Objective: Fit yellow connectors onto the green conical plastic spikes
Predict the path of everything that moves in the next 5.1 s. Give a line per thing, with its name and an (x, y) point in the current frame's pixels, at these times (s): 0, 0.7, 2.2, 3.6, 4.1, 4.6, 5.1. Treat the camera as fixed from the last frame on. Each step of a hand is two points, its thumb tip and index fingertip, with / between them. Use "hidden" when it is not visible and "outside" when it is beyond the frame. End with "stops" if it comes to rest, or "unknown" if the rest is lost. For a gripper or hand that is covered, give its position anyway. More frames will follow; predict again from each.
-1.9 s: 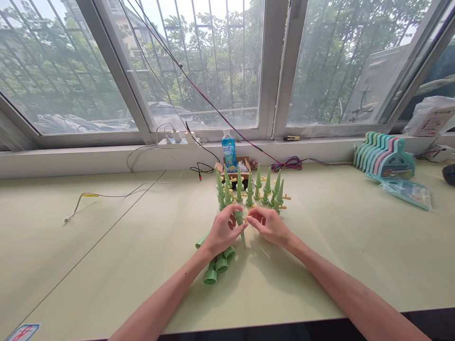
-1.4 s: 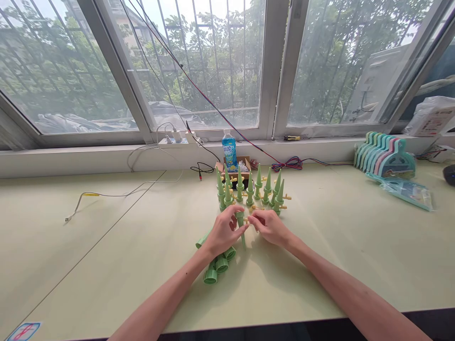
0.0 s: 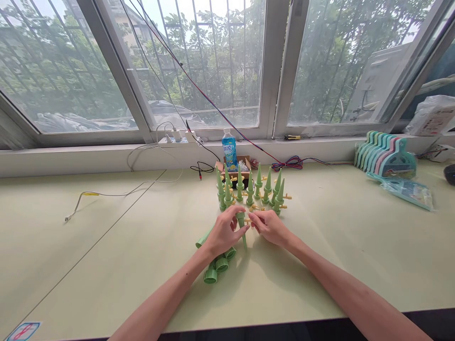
green conical plastic spike: (242, 225) (241, 225) (242, 225) (233, 209) (230, 209) (227, 206) (227, 206)
yellow plastic connector: (248, 221) (248, 221) (250, 221) (239, 210) stops
left hand: (247, 226)/(246, 215) (247, 227)/(247, 216) (247, 227)/(248, 218) (237, 213)/(234, 219) (230, 214)/(229, 221) (220, 212)/(217, 219) (212, 227)/(215, 223)
right hand: (250, 214)/(257, 229) (250, 217)/(259, 229) (250, 216)/(259, 228) (255, 206)/(263, 224) (254, 208)/(261, 226) (252, 210)/(260, 226) (256, 210)/(254, 213)

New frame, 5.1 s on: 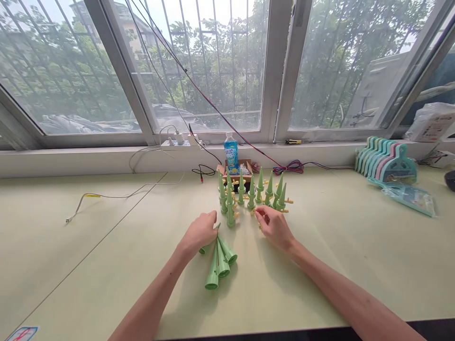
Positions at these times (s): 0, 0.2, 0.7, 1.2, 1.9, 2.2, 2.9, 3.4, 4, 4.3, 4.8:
green conical plastic spike: (204, 248) (208, 244) (234, 222) (241, 225) (243, 226) (243, 227) (244, 226) (244, 226) (245, 225) (243, 222) (243, 221)
yellow plastic connector: hidden hidden hidden hidden hidden hidden hidden (265, 219) (253, 219) (249, 220) (249, 222)
left hand: (213, 230)/(216, 226) (212, 224)/(215, 221) (233, 210)/(232, 204) (241, 220)/(240, 218) (242, 222)/(244, 224) (244, 223)/(246, 222) (244, 225)/(243, 226) (244, 226)/(242, 227) (245, 227)/(242, 230) (245, 223)/(240, 229) (245, 220)/(239, 226)
right hand: (258, 213)/(255, 216) (260, 214)/(256, 212) (259, 222)/(256, 216) (269, 219)/(261, 219) (268, 221)/(264, 222) (268, 219)/(264, 221) (273, 224)/(268, 225) (273, 222)/(268, 224) (258, 218)/(254, 224) (254, 221)/(249, 223) (252, 223)/(247, 220)

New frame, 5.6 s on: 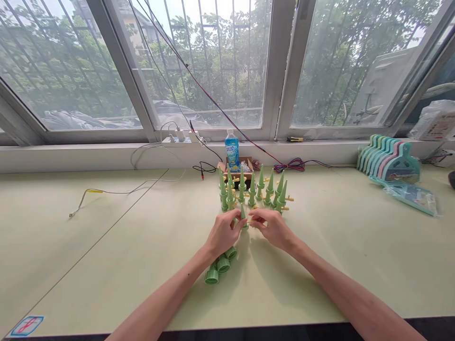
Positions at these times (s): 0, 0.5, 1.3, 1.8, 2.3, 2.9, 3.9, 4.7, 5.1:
yellow plastic connector: (249, 219) (249, 220) (247, 218) (250, 219) (253, 213) (254, 211) (255, 211) (254, 216) (253, 215)
left hand: (245, 220)/(239, 225) (246, 220)/(244, 224) (243, 216)/(239, 220) (246, 219)/(244, 221) (247, 222)/(253, 215) (246, 212)/(246, 210) (248, 219)/(246, 211) (244, 207)/(252, 235) (246, 214)/(241, 231)
right hand: (253, 222)/(248, 219) (253, 220)/(249, 220) (250, 221)/(248, 219) (252, 220)/(254, 228) (254, 212)/(256, 222) (256, 211)/(256, 216) (255, 210)/(258, 219) stops

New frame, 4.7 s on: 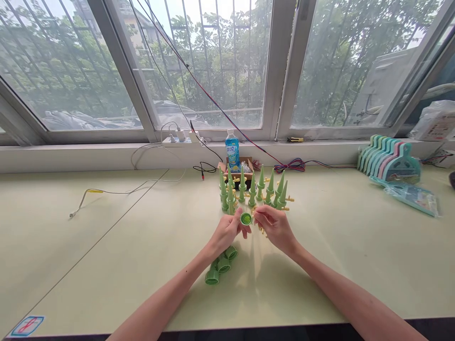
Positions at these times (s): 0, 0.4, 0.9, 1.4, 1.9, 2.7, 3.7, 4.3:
left hand: (244, 208)/(252, 235) (247, 214)/(241, 231) (252, 224)/(251, 222) (244, 213)/(244, 221) (249, 216)/(246, 231) (252, 225)/(251, 219) (250, 216)/(247, 231) (253, 225)/(253, 226)

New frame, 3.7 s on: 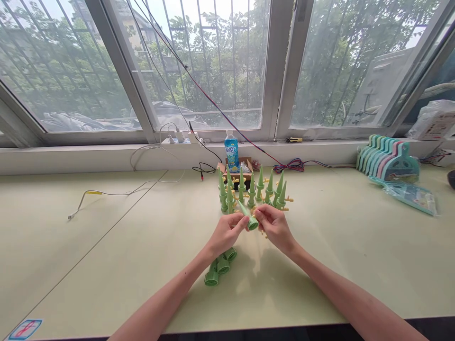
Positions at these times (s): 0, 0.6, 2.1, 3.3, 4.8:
left hand: (250, 217)/(247, 232) (253, 226)/(252, 227) (250, 217)/(247, 230) (247, 217)/(245, 223) (250, 227)/(251, 233)

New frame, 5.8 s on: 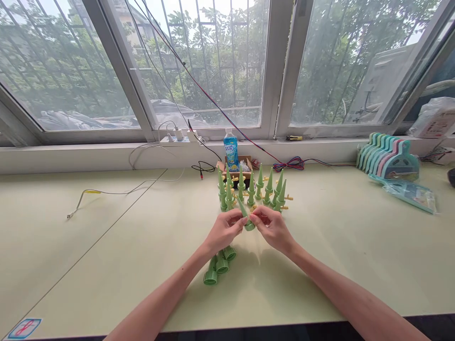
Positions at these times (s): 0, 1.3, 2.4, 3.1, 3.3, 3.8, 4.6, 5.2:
left hand: (249, 218)/(237, 228) (249, 219)/(242, 231) (244, 219)/(240, 229) (243, 220)/(239, 226) (245, 222)/(238, 231) (247, 224)/(239, 236) (246, 223)/(239, 235) (250, 225)/(250, 226)
right hand: (252, 215)/(255, 224) (247, 226)/(257, 233) (259, 211)/(259, 216) (259, 219)/(257, 218) (260, 221)/(258, 221) (259, 219)/(259, 222) (261, 216)/(262, 221) (255, 214)/(255, 221)

